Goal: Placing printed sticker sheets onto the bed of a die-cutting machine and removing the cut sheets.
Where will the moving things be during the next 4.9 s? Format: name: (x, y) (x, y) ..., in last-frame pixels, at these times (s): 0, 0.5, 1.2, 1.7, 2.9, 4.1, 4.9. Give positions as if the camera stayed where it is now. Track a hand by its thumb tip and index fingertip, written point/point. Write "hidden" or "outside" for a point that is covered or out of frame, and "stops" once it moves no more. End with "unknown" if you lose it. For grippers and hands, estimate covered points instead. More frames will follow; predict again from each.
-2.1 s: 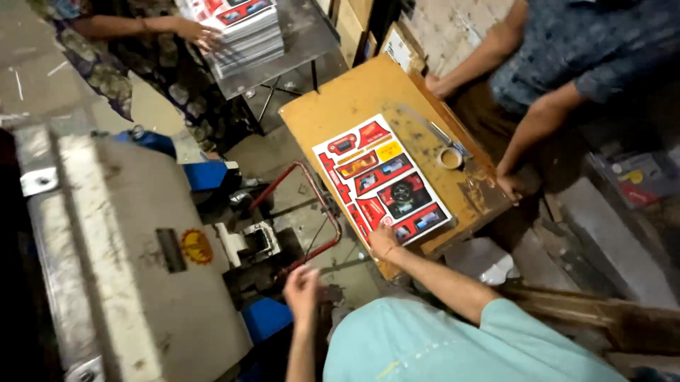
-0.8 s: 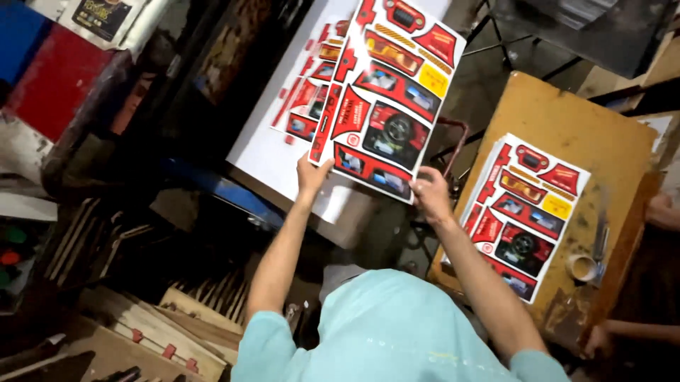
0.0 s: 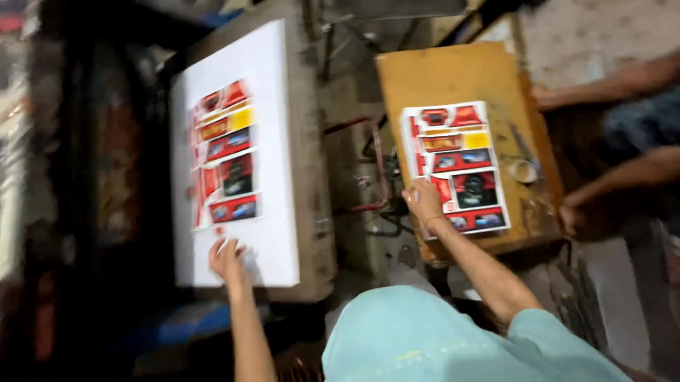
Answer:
red printed sticker sheet: (455, 168) (431, 183) (411, 169) (298, 143) hidden outside outside
red printed sticker sheet: hidden hidden (456, 168) (456, 168) (444, 178) (291, 126) (229, 147)
left hand: (232, 243)/(222, 239) (398, 254)/(397, 245) (452, 212)/(449, 209) (276, 217)/(272, 217) (369, 226)/(368, 222) (279, 214)/(274, 212) (221, 218)/(210, 219)
right hand: (398, 200)/(405, 192) (409, 252)/(415, 247) (467, 220)/(457, 209) (350, 192)/(347, 179) (419, 230)/(422, 227) (352, 187)/(346, 172) (356, 167)/(357, 160)

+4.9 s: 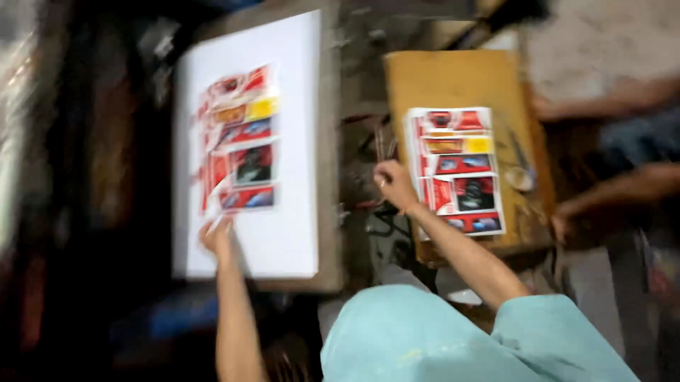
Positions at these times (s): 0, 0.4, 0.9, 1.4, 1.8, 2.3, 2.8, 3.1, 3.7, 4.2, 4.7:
red printed sticker sheet: (239, 143) hidden hidden hidden outside outside outside outside hidden hidden hidden
red printed sticker sheet: (457, 172) (459, 190) (446, 195) (423, 168) (318, 118) (271, 129) hidden hidden hidden (224, 136) (224, 136)
red printed sticker sheet: hidden hidden hidden (465, 164) (465, 164) (465, 164) (460, 183) (451, 188) (455, 151) (302, 117) (260, 124)
left hand: (227, 219)/(216, 219) (333, 227)/(327, 221) (442, 241)/(434, 233) (423, 206)/(418, 200) (286, 197)/(279, 195) (244, 197)/(239, 201) unknown
right hand: (377, 177)/(379, 169) (421, 244)/(430, 237) (449, 234)/(451, 228) (454, 215)/(440, 203) (364, 189)/(359, 172) (331, 172)/(323, 160) (414, 235)/(427, 226) (408, 232)/(417, 229) (463, 206)/(454, 194) (363, 180)/(360, 166) (320, 163)/(316, 150)

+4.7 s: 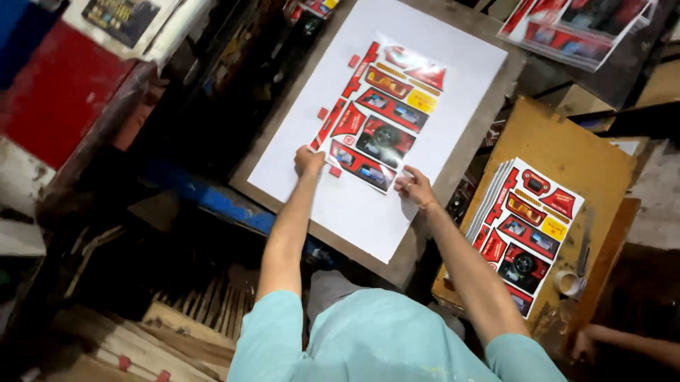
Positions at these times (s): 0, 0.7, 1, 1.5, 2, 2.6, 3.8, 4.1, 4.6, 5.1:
red printed sticker sheet: (382, 117) hidden hidden hidden (328, 88) hidden hidden hidden hidden hidden
red printed sticker sheet: (528, 236) (523, 247) (498, 239) (512, 221) (403, 107) (370, 99) hidden hidden outside outside
red printed sticker sheet: hidden hidden hidden (520, 234) (520, 234) (520, 234) (480, 218) (485, 184) (375, 95) (353, 96)
left hand: (320, 153)/(315, 152) (437, 228)/(436, 221) (461, 299)/(461, 290) (525, 274)/(525, 261) (338, 169)/(334, 162) (310, 139)/(304, 138) (480, 264)/(479, 252) (479, 226)/(484, 212) (315, 140)/(309, 138) (287, 134)/(281, 133)
right hand: (406, 179)/(409, 165) (461, 272)/(471, 277) (462, 278)/(464, 276) (516, 294)/(511, 276) (416, 200)/(422, 183) (409, 176)/(409, 162) (495, 284)/(499, 276) (496, 259)/(492, 240) (388, 164)/(393, 153) (407, 168)/(410, 158)

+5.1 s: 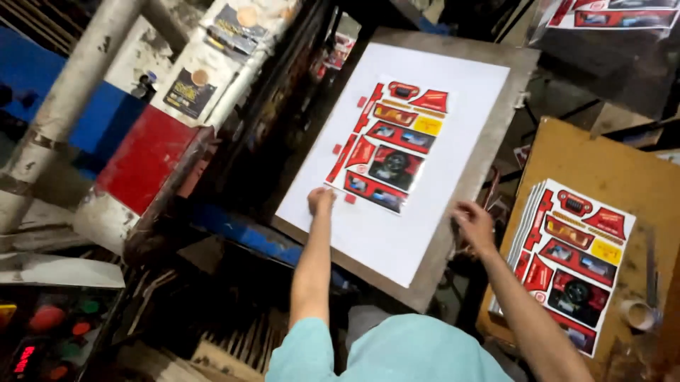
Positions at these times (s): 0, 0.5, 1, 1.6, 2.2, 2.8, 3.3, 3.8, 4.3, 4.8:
red printed sticker sheet: (389, 145) hidden hidden hidden (647, 5) (647, 5) (647, 5) (647, 5) hidden hidden
red printed sticker sheet: (571, 265) (559, 262) (555, 256) (557, 194) (403, 131) (372, 110) stops
red printed sticker sheet: hidden hidden hidden (561, 246) (561, 246) (555, 264) (516, 244) (532, 225) (444, 127) (399, 123)
left hand: (334, 189)/(327, 189) (416, 225)/(413, 217) (526, 295)/(518, 288) (490, 238)/(487, 225) (356, 171)/(346, 170) (380, 203)/(374, 196) (487, 311)/(482, 303) (532, 269)/(529, 264) (396, 190)/(393, 187) (352, 164)/(346, 166)
right hand: (456, 214)/(457, 203) (491, 288)/(502, 288) (528, 293)/(531, 287) (534, 266)/(528, 246) (422, 191)/(426, 179) (491, 288)/(509, 292) (479, 280)/(483, 278) (534, 294)/(527, 281) (473, 211)/(473, 196) (424, 183)/(426, 172)

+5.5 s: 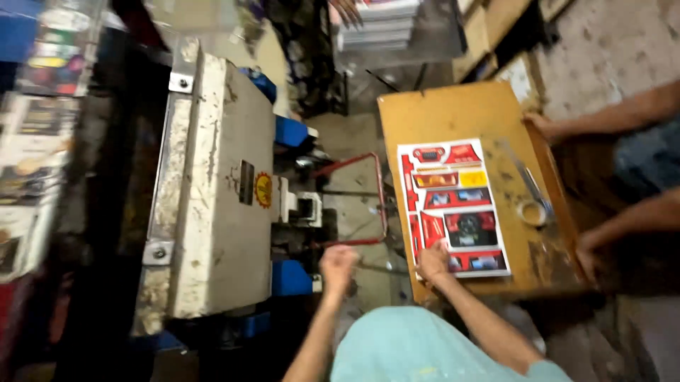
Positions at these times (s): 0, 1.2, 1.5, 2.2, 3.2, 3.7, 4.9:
red printed sticker sheet: (454, 208) (301, 153) (254, 182) (187, 192) stops
red printed sticker sheet: hidden (446, 188) (446, 188) (443, 196) (415, 184) (266, 144) hidden
red printed sticker sheet: hidden hidden hidden hidden (438, 172) (438, 172) (431, 197)
left hand: (353, 255)/(350, 252) (286, 237)/(282, 232) (240, 227)/(235, 229) (224, 257)/(218, 253) (416, 215)/(410, 203) (232, 240)/(227, 237) (301, 230)/(299, 222)
right hand: (415, 266)/(425, 261) (364, 216)/(360, 200) (305, 207)/(308, 194) (394, 236)/(409, 229) (457, 224)/(448, 220) (312, 208)/(310, 191) (396, 244)/(404, 239)

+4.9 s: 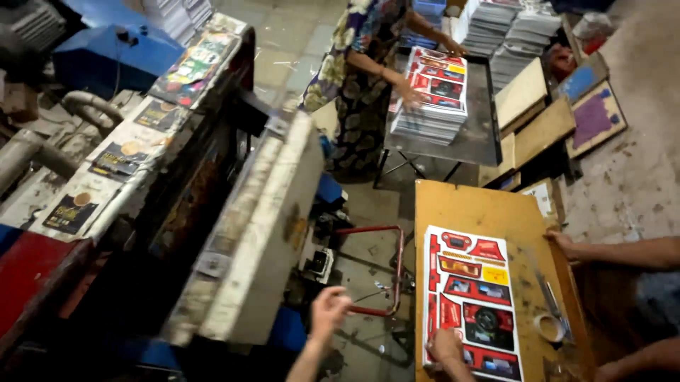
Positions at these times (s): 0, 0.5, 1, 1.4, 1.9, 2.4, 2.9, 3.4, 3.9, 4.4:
red printed sticker sheet: (471, 302) (461, 292) (423, 253) (285, 211) (275, 223) (232, 201) stops
red printed sticker sheet: hidden hidden (467, 279) (467, 279) (467, 279) (465, 293) (448, 273) (431, 243) (295, 198) (296, 216)
left hand: (347, 301)/(344, 292) (452, 338)/(448, 334) (400, 292)/(389, 279) (255, 275)/(248, 274) (252, 270)/(244, 273) (294, 268)/(290, 262) (451, 321)/(444, 317) (411, 269)/(406, 249) (248, 259)/(243, 259) (250, 257)/(241, 260)
right hand: (426, 342)/(435, 339) (471, 338)/(475, 329) (457, 306)/(448, 297) (334, 268)/(337, 254) (333, 267)/(331, 257) (415, 325)/(429, 322) (452, 307)/(450, 304) (454, 298)/(447, 283) (315, 252)/(319, 240) (333, 251)/(329, 241)

